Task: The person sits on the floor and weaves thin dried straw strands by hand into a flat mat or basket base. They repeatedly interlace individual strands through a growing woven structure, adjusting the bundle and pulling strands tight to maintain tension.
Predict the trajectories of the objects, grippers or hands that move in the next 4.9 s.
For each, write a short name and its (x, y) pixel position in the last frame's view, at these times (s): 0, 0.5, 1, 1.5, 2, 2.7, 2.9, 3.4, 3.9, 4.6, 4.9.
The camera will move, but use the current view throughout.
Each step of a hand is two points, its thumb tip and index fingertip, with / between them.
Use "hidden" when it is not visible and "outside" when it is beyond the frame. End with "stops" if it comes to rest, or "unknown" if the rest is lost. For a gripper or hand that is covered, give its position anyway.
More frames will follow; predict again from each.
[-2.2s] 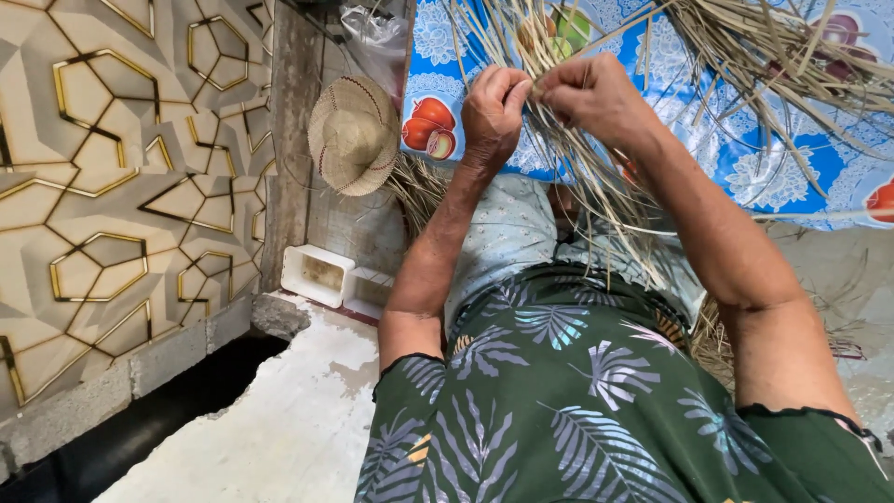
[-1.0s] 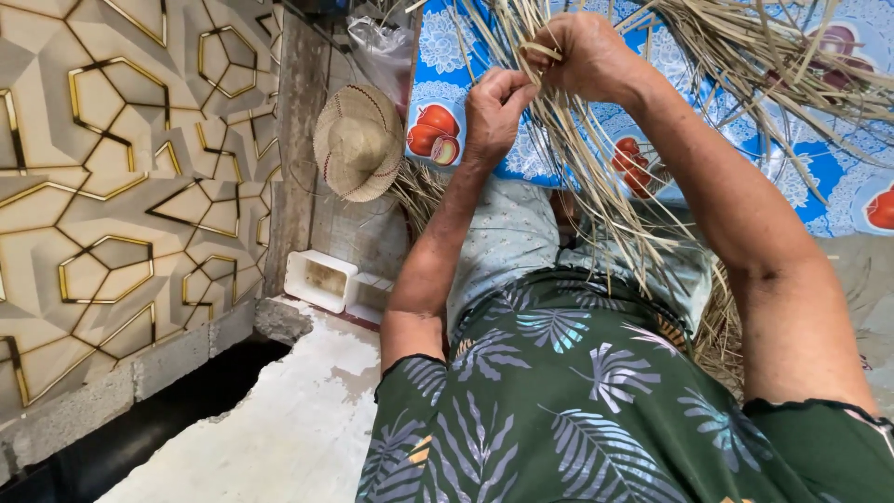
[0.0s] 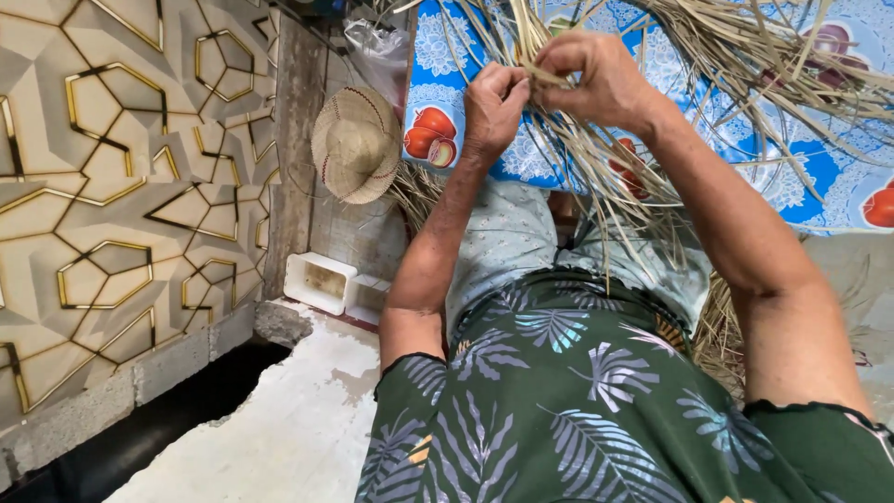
left hand: (529, 79)/(529, 82) (531, 78)/(527, 87) (539, 78)/(533, 80) (534, 76)/(530, 85) (531, 79)/(515, 94) (532, 74)/(522, 88) (530, 71)/(523, 80) (532, 69)/(520, 82) (534, 67)/(530, 73) (531, 69)/(525, 80) (536, 72)/(528, 69)
right hand: (532, 89)/(538, 88) (539, 63)/(559, 65) (546, 90)/(556, 97) (560, 79)/(545, 89) (538, 64)/(543, 68) (534, 63)/(538, 66) (525, 68)/(538, 70) (540, 49)/(549, 45) (547, 86)/(556, 96) (552, 66)/(541, 81) (540, 73)/(528, 79)

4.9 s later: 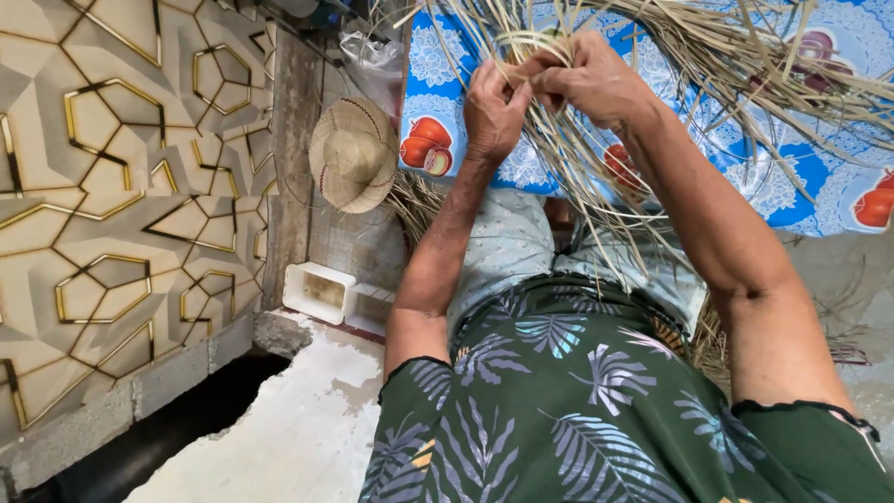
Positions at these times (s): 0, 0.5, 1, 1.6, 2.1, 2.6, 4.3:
partly woven straw piece: (539, 98) (537, 84) (532, 91) (553, 103) (547, 122) (539, 117) (545, 127)
left hand: (531, 79)/(523, 77) (526, 67)/(521, 71) (513, 71)/(510, 87) (556, 91)/(537, 102) (486, 32)/(487, 37) (492, 117)/(489, 116) (590, 143)/(579, 129)
right hand: (535, 81)/(524, 87) (533, 63)/(554, 54) (544, 93)/(552, 109) (540, 204)/(540, 194) (583, 164)/(577, 144) (566, 170)/(568, 149) outside

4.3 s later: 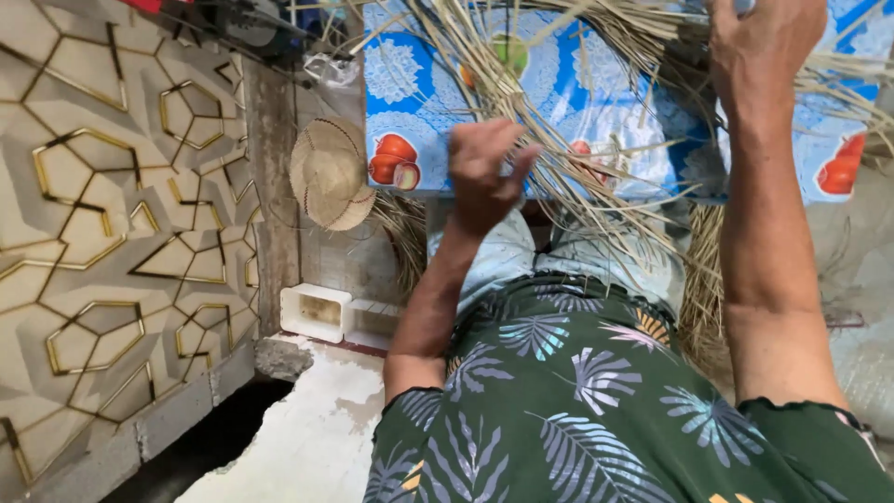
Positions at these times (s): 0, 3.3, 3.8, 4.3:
bundle of loose straw strands: (673, 42) (593, 14) stops
left hand: (537, 147)/(525, 134) outside unknown
right hand: outside (573, 8)/outside (569, 10)/outside (570, 2)/outside

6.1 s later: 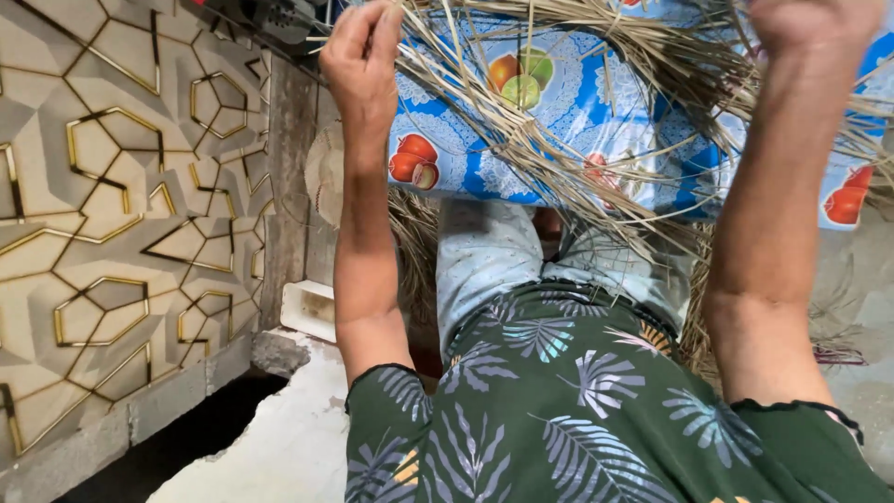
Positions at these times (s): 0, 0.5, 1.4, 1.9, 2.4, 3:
bundle of loose straw strands: (664, 50) (664, 50) (624, 32) (614, 42) (616, 39) (609, 35)
left hand: (395, 10)/(405, 17) (611, 166)/(616, 147) (389, 105)/(395, 93) unknown

